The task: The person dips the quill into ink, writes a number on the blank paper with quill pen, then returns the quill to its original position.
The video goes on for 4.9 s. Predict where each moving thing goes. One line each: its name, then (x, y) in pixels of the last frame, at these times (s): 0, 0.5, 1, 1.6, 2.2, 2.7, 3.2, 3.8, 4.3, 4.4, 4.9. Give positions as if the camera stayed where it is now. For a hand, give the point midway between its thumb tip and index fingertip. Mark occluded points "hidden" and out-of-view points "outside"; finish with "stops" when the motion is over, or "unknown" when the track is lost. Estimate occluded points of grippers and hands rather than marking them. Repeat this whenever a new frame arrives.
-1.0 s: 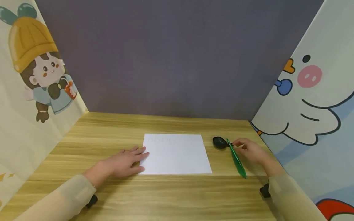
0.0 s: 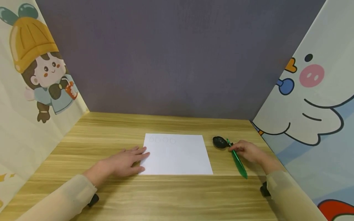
green feather quill pen: (237, 158) (235, 158) (235, 157) (241, 151) (251, 144) (254, 142) (252, 140) (246, 138) (245, 139) (245, 139) (241, 139)
right hand: (235, 154) (235, 153) (237, 153) (240, 147) (241, 143) (243, 141) (238, 138) (233, 139) (233, 140) (233, 140) (227, 137)

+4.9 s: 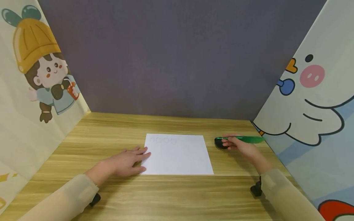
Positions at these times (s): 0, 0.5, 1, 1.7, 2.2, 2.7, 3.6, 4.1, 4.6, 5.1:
green feather quill pen: (241, 139) (224, 135) (212, 134) (205, 133) (202, 132) (200, 132) (198, 132) stops
right hand: (228, 138) (213, 135) (200, 135) (194, 135) (192, 134) (190, 134) (189, 134) stops

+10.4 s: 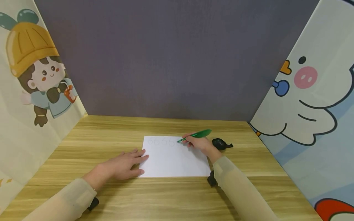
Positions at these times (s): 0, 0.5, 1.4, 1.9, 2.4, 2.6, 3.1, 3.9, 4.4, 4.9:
green feather quill pen: (195, 135) (195, 135) (213, 139) (223, 141) (225, 145) (220, 146) (222, 147) (235, 151) (238, 153) (236, 156)
right hand: (186, 138) (186, 137) (202, 140) (211, 140) (218, 141) (221, 139) (222, 137) (237, 143) (239, 146) (238, 150)

